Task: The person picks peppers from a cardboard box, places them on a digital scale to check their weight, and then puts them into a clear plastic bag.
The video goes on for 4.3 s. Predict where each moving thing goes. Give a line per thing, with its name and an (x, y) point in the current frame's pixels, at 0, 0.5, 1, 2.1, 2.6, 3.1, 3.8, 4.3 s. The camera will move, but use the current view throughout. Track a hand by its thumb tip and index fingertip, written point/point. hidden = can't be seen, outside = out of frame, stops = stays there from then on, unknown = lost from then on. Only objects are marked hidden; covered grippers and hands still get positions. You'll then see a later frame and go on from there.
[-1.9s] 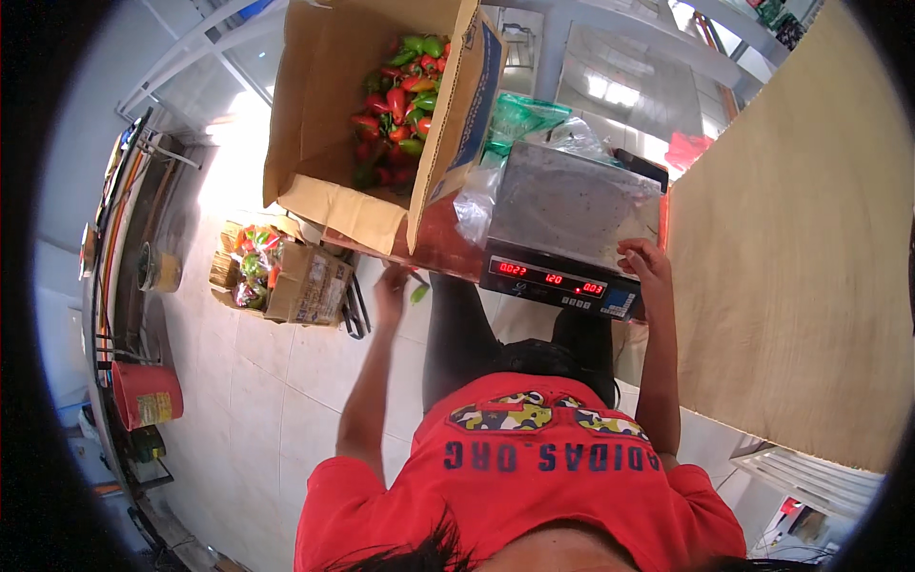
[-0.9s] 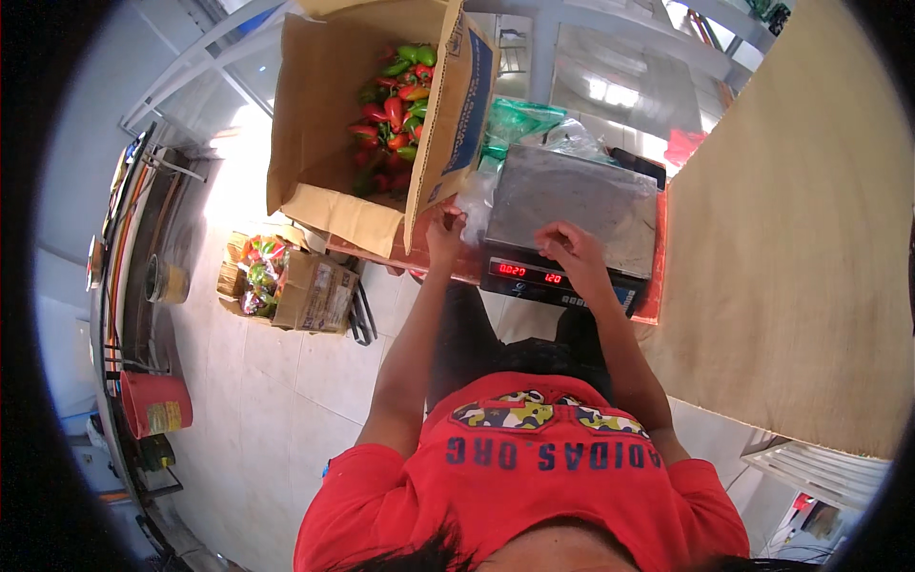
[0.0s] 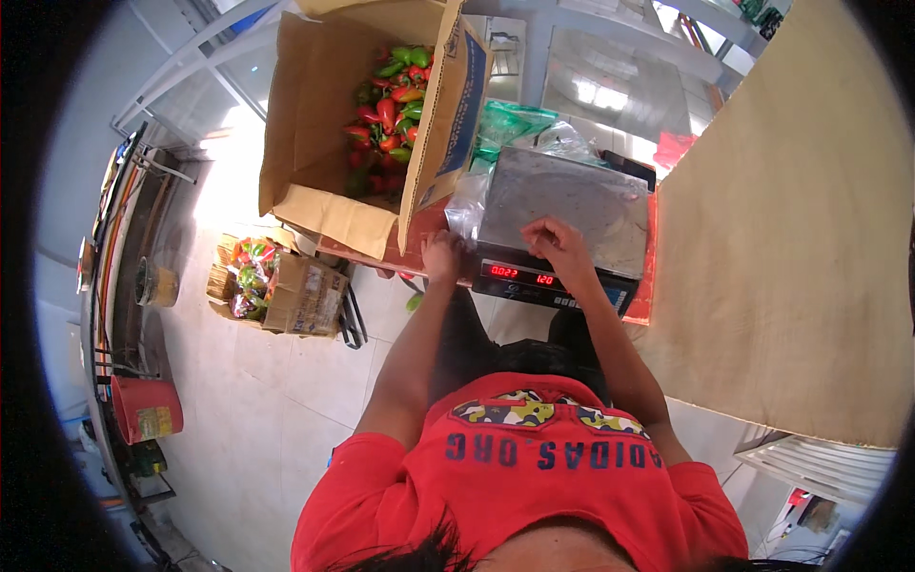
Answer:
clear plastic bag: hidden hidden (476, 195) (437, 267) (442, 305) (491, 270) (532, 302) (570, 238)
pack of plastic bags with green top: (467, 203) (466, 199) (484, 180) (480, 181) (475, 187) (487, 184) stops
left hand: (460, 247)/(459, 230) (463, 238)/(464, 228) (470, 218)/(469, 216) (438, 288)/(444, 289) (430, 305)/(440, 304) (450, 238)/(467, 243) (528, 250)/(495, 193) (527, 219)/(537, 227)
right hand: (535, 235)/(530, 232) (544, 237)/(537, 233) (487, 223)/(481, 203) (505, 150)/(504, 151) (492, 131)/(502, 127) (528, 248)/(518, 235) (585, 242)/(586, 239) (627, 194)/(610, 182)

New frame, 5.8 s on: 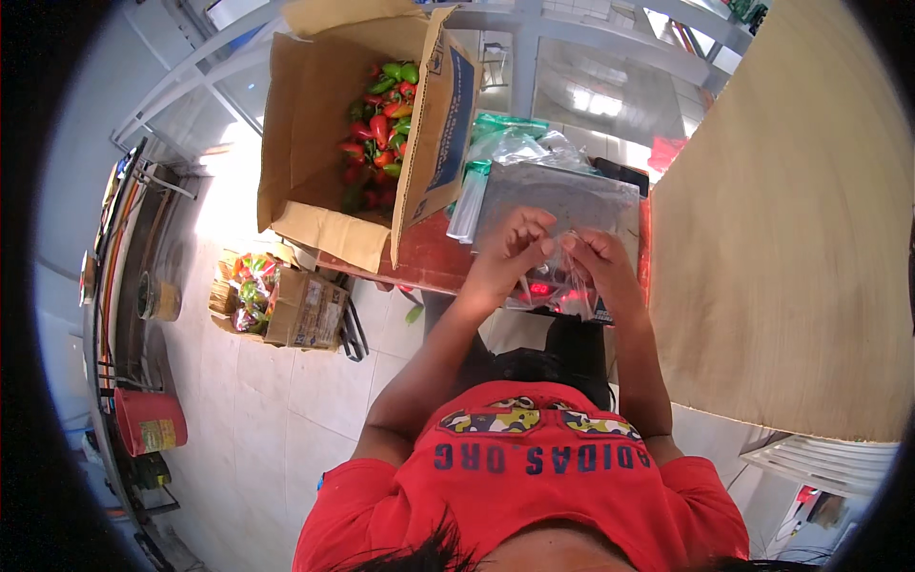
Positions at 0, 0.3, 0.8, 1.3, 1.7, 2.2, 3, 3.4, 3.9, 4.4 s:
clear plastic bag: (555, 279) (553, 284) (549, 286) (564, 283) (553, 292) (531, 300) (598, 264) (611, 254) (623, 246) (661, 244)
left hand: (550, 242)/(545, 239) (546, 241)/(542, 246) (531, 238)/(533, 251) (533, 263)/(544, 268) (515, 240)/(532, 249) (493, 246)/(515, 241) (352, 140)/(358, 136) (368, 185)/(360, 179) (381, 191)/(372, 184) (352, 127)/(357, 112)
right hand: (565, 248)/(570, 258) (569, 247)/(563, 247) (572, 251)/(567, 263) (612, 241)/(601, 245) (584, 260)/(576, 248) (566, 274)/(556, 278) (636, 250)/(627, 260) (649, 247)/(638, 251) (657, 242)/(645, 246) (693, 249)/(687, 253)

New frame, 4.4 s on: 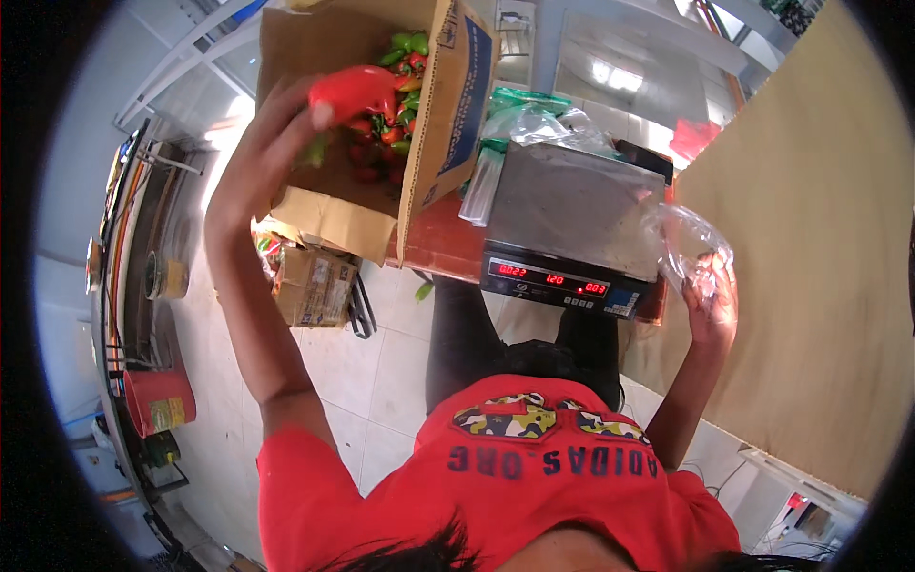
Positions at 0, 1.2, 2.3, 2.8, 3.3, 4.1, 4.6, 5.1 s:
clear plastic bag: (686, 246) (698, 243) (699, 251) (707, 249) (707, 242) (712, 241) (712, 242) (724, 259)
wide red pepper: (352, 93) (606, 228) stops
long green pepper: (315, 147) (570, 208) stops
handful of red and green peppers: hidden hidden hidden hidden hidden (405, 68) (344, 67) (581, 164)
small green pepper: hidden hidden hidden hidden hidden hidden (334, 54) (589, 144)
left hand: (337, 119)/(345, 98) (368, 122)/(363, 99) (421, 132)/(414, 105) (434, 117)/(419, 82) (423, 110)/(423, 74) (430, 84)/(423, 63) (355, 71)/(350, 60) (590, 191)/(572, 118)
right hand: (720, 255)/(712, 258) (731, 251)/(719, 254) (733, 258)/(723, 260) (741, 262)/(728, 262) (739, 256)/(726, 255) (746, 261)/(736, 259) (748, 263)/(739, 261) (758, 278)/(749, 274)

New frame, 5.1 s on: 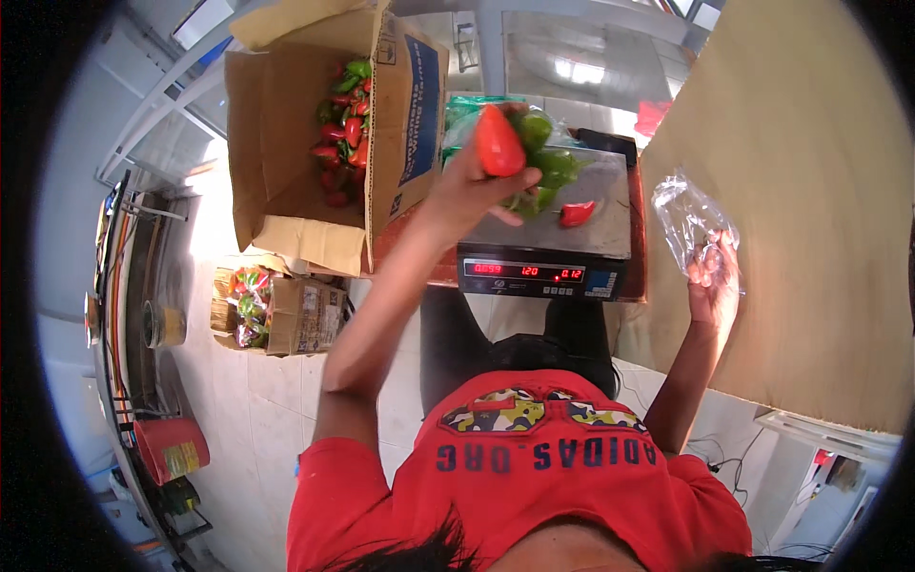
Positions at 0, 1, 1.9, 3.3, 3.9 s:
long green pepper: (534, 197) (534, 197) (534, 197) (534, 197) (517, 209)
handful of red and green peppers: (523, 147) (564, 183) stops
small green pepper: (532, 129) hidden (490, 159) hidden hidden
left hand: (537, 171)/(515, 109) (557, 194)/(557, 170) (505, 169)/(501, 158) (513, 177)/(516, 168) (506, 225)/(510, 195)

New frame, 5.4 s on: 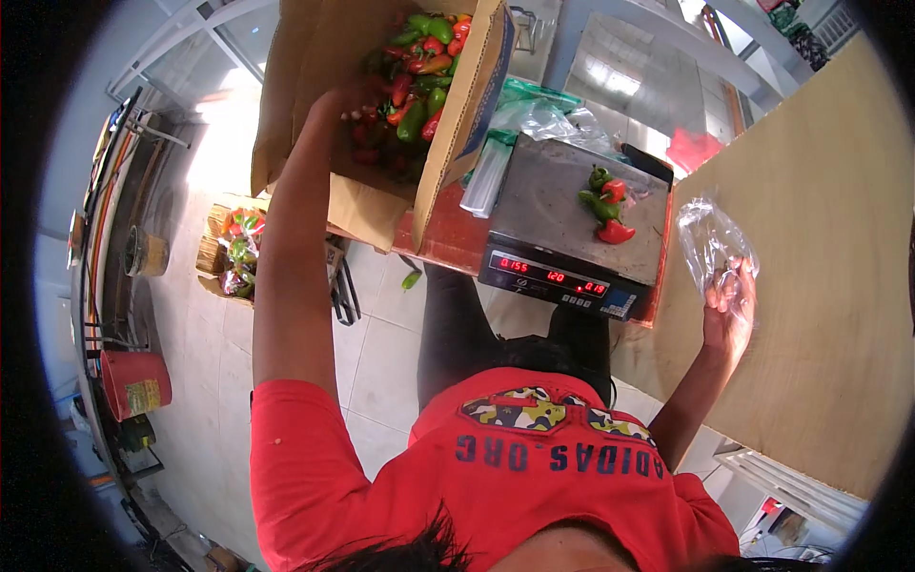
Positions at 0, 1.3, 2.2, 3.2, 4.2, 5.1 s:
clear plastic bag: (715, 247) (713, 256) (721, 260) (720, 273) (656, 261) (676, 263)
small red pepper: hidden hidden (386, 56) (579, 220) (580, 221) (361, 57)
left hand: (369, 113)/(362, 104) (352, 140)/(345, 134) (367, 63)/(385, 58) (562, 214)/(573, 194) (574, 231)/(574, 209) (353, 54)/(357, 73)
right hand: (750, 265)/(739, 260) (744, 273)/(737, 267) (751, 277)/(742, 272) (745, 287)/(738, 283) (679, 278)/(675, 261) (698, 271)/(692, 258)

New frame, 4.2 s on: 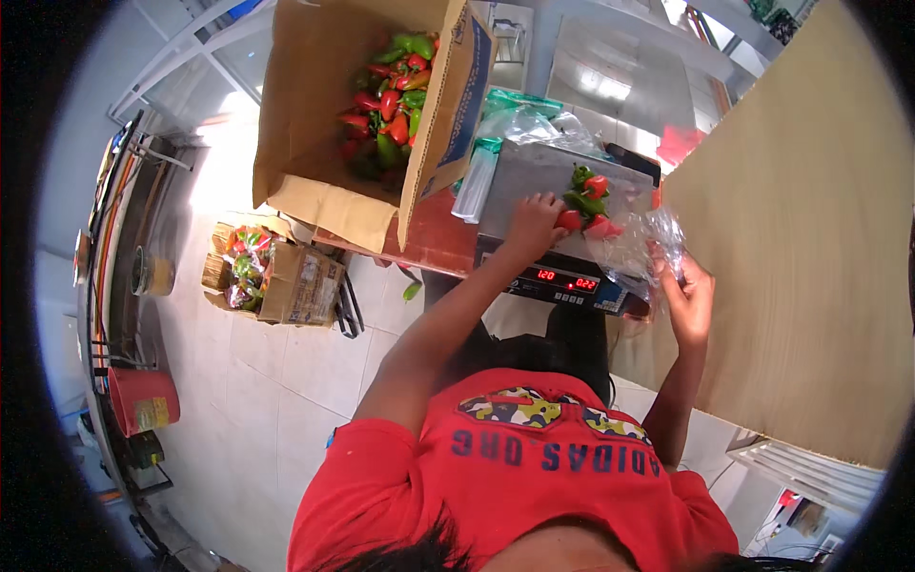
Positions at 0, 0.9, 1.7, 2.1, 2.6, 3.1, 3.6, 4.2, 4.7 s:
clear plastic bag: (640, 250) (661, 251) (659, 248) (655, 248) (654, 242) (654, 245) (663, 249) (675, 248) (682, 257)
small red pepper: (569, 220) (353, 74) hidden hidden hidden hidden hidden hidden hidden
green-orange pepper: hidden hidden hidden hidden hidden hidden (388, 98) (526, 224) (558, 215)
left hand: (564, 230)/(563, 209) (345, 71)/(350, 89) (418, 77)/(415, 61) (397, 75)/(382, 65) (396, 78)/(389, 67) (372, 99)/(374, 94) (372, 110)/(380, 108) (478, 213)/(487, 198) (536, 207)/(538, 200)
right hand: (664, 264)/(659, 249) (683, 257)/(677, 245) (678, 257)/(673, 247) (673, 256)/(668, 246) (671, 255)/(666, 245) (677, 257)/(671, 245) (682, 261)/(676, 248) (693, 259)/(689, 248) (699, 267)/(696, 256)

